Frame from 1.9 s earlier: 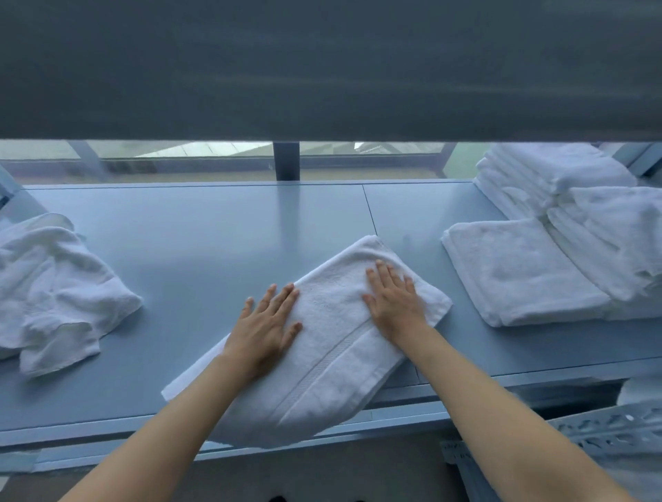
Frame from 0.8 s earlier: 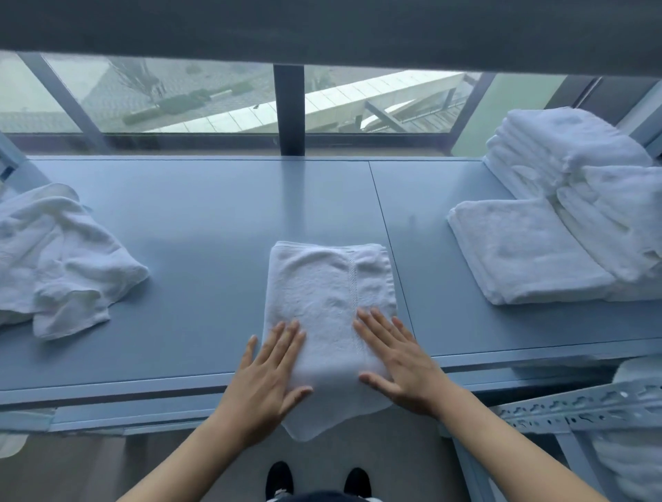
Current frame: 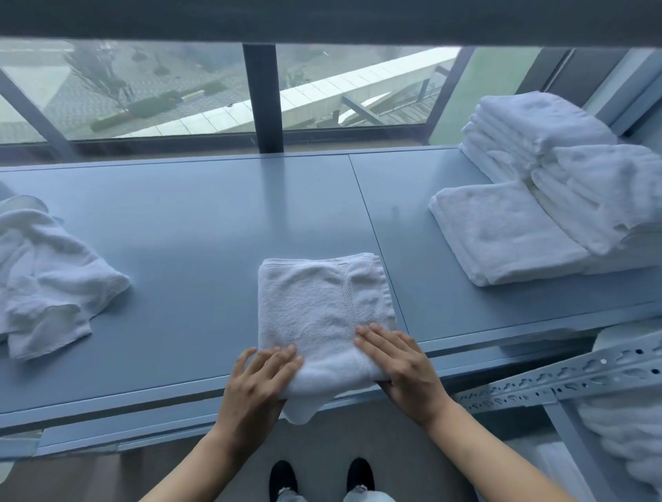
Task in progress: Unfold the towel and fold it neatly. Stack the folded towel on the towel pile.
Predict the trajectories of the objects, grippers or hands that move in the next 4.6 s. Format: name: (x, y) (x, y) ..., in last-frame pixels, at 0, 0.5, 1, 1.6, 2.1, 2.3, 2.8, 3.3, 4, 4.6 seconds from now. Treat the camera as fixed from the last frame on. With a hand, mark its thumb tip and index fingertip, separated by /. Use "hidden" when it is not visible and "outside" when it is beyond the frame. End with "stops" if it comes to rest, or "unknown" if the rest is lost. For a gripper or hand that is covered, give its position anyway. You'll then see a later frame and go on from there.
white folded towel: (325, 331) (404, 365) (525, 498) (383, 473) (281, 371) (280, 338) (283, 329) (279, 308) (324, 307) (467, 232)
left hand: (281, 383)/(297, 362) (354, 417)/(373, 407) outside outside (210, 362)/(200, 322) (193, 299)/(188, 250) (237, 348)/(247, 311) (244, 317)/(230, 285) (300, 318)/(295, 285) (471, 239)/(460, 208)
right hand: (375, 365)/(359, 336) (487, 420)/(466, 395) outside (470, 487)/(458, 467) (323, 345)/(313, 319) (318, 287)/(310, 260) (300, 315)/(299, 286) (302, 303)/(312, 269) (361, 311)/(348, 283) (530, 233)/(520, 204)

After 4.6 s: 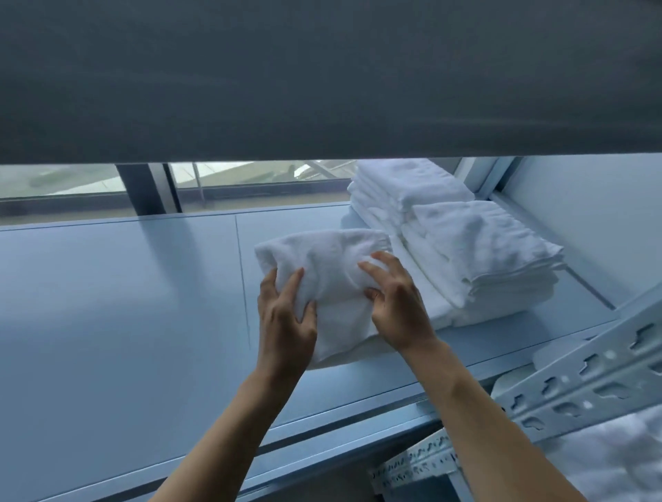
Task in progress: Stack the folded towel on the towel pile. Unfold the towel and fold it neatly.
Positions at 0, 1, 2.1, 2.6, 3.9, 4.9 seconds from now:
white folded towel: (333, 293) (370, 282) (365, 283) (387, 274) stops
left hand: (313, 305)/(301, 273) (366, 292)/(360, 274) (317, 281)/(303, 260) (200, 319)/(186, 298) outside outside
right hand: (377, 294)/(362, 265) (381, 262)/(393, 242) (381, 244)/(384, 229) (311, 233)/(307, 215) outside outside

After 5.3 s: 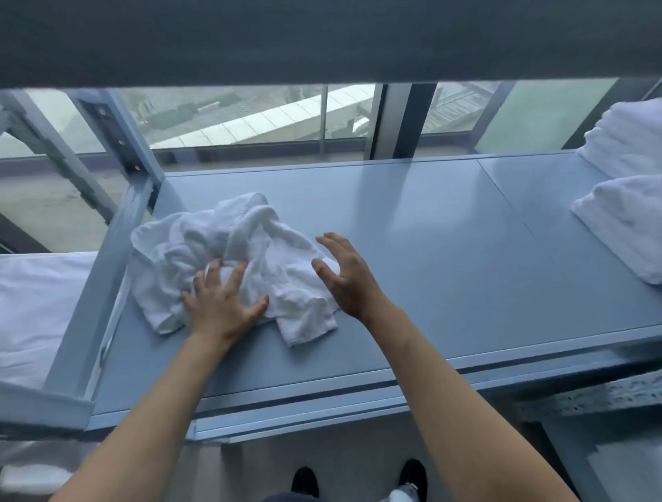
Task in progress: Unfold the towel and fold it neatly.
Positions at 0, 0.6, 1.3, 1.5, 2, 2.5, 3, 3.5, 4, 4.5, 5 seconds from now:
white hand towel: (233, 267) (337, 276) (397, 285) (392, 291) (373, 299) (371, 299) (388, 300) (383, 302) (376, 319) (390, 321) (410, 336)
left hand: (266, 298)/(243, 268) (376, 310)/(360, 271) (459, 310)/(434, 275) (424, 294)/(398, 266) (376, 288)/(367, 289) (322, 233)/(315, 228) (381, 270)/(373, 224) (416, 289)/(391, 245) (416, 317)/(382, 276) (425, 289)/(422, 249) (429, 299)/(410, 274)
right hand: (316, 262)/(319, 241) (395, 263)/(394, 245) (456, 274)/(454, 252) (449, 285)/(442, 256) (422, 326)/(431, 267) (460, 313)/(433, 294) (519, 258)/(509, 271) (416, 307)/(412, 273) (439, 244)/(449, 208) (463, 316)/(475, 289) (473, 288)/(462, 257)

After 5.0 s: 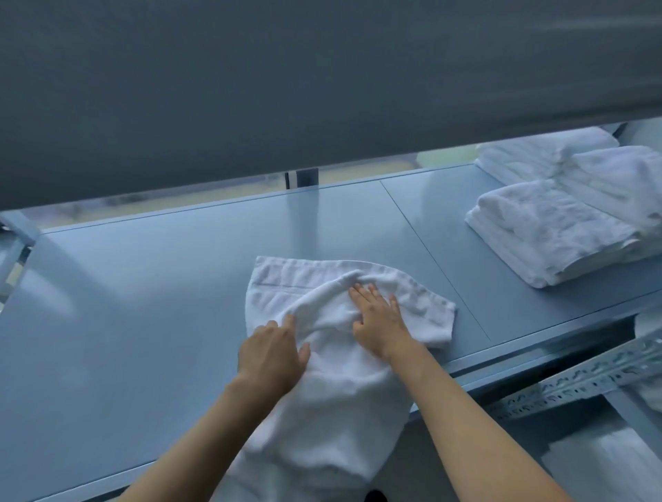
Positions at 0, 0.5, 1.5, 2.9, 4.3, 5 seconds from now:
white hand towel: (331, 367) (318, 358) (305, 360) (325, 364) (381, 369) (359, 341)
left hand: (307, 339)/(291, 312) (271, 339)/(250, 306) (268, 358)/(245, 323) (351, 325)/(353, 297) (361, 386)/(335, 349) (294, 298)/(281, 276)
right hand: (360, 318)/(353, 285) (355, 319)/(352, 289) (351, 291)/(359, 273) (377, 325)/(389, 297) (415, 350)/(404, 317) (398, 274)/(397, 251)

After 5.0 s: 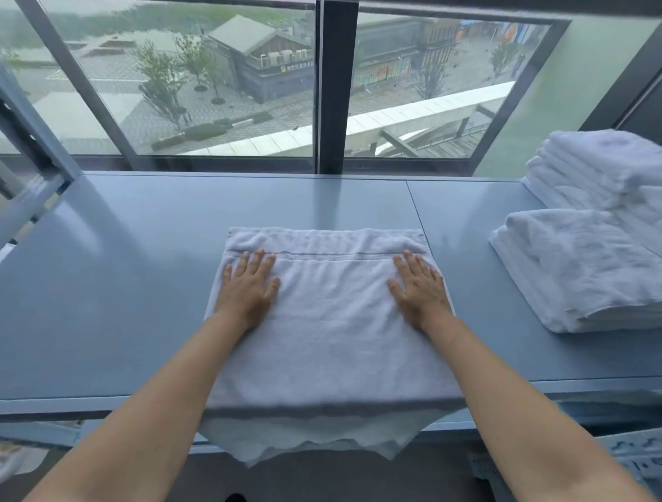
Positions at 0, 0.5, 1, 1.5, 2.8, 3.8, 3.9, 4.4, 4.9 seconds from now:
white hand towel: (333, 340) (330, 332) (338, 331) (366, 336) (336, 313) (334, 326) (331, 325) (335, 326) (329, 331)
left hand: (276, 279)/(270, 255) (271, 323)/(259, 295) (281, 334)/(257, 299) (348, 360)/(337, 326) (263, 327)/(259, 297) (261, 374)/(256, 335) (260, 376)/(256, 337) (261, 428)/(258, 352) (229, 408)/(252, 365)
right hand: (390, 278)/(398, 256) (396, 273)/(400, 250) (396, 271)/(401, 247) (403, 336)/(409, 299) (410, 293)/(407, 265) (415, 337)/(407, 306) (420, 339)/(415, 315) (433, 413)/(432, 325) (470, 403)/(439, 342)

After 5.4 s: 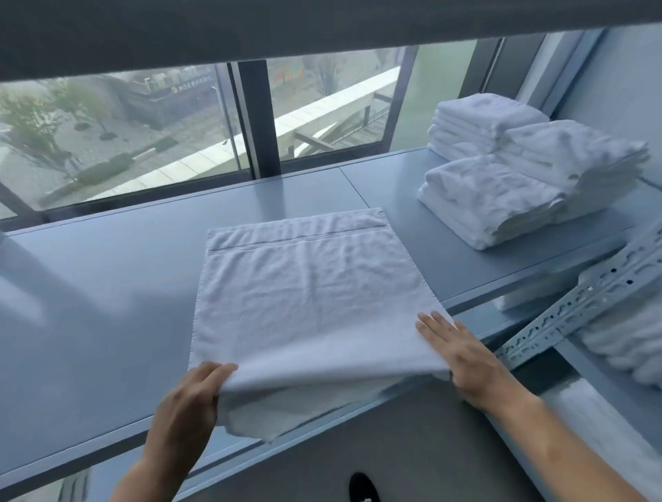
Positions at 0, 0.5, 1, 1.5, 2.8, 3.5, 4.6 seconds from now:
white hand towel: (312, 316) (293, 370) (338, 450) outside outside (294, 308) (293, 316)
left hand: (208, 396)/(235, 376) (143, 442)/(173, 402) outside/(175, 490) outside (198, 488)/outside (173, 249)/(163, 263) (243, 329)/(231, 309)
right hand: (462, 352)/(422, 317) (490, 402)/(431, 347) (541, 441)/(481, 404) (587, 498)/outside (515, 351)/(511, 356) (402, 198)/(395, 205) (357, 241)/(339, 224)

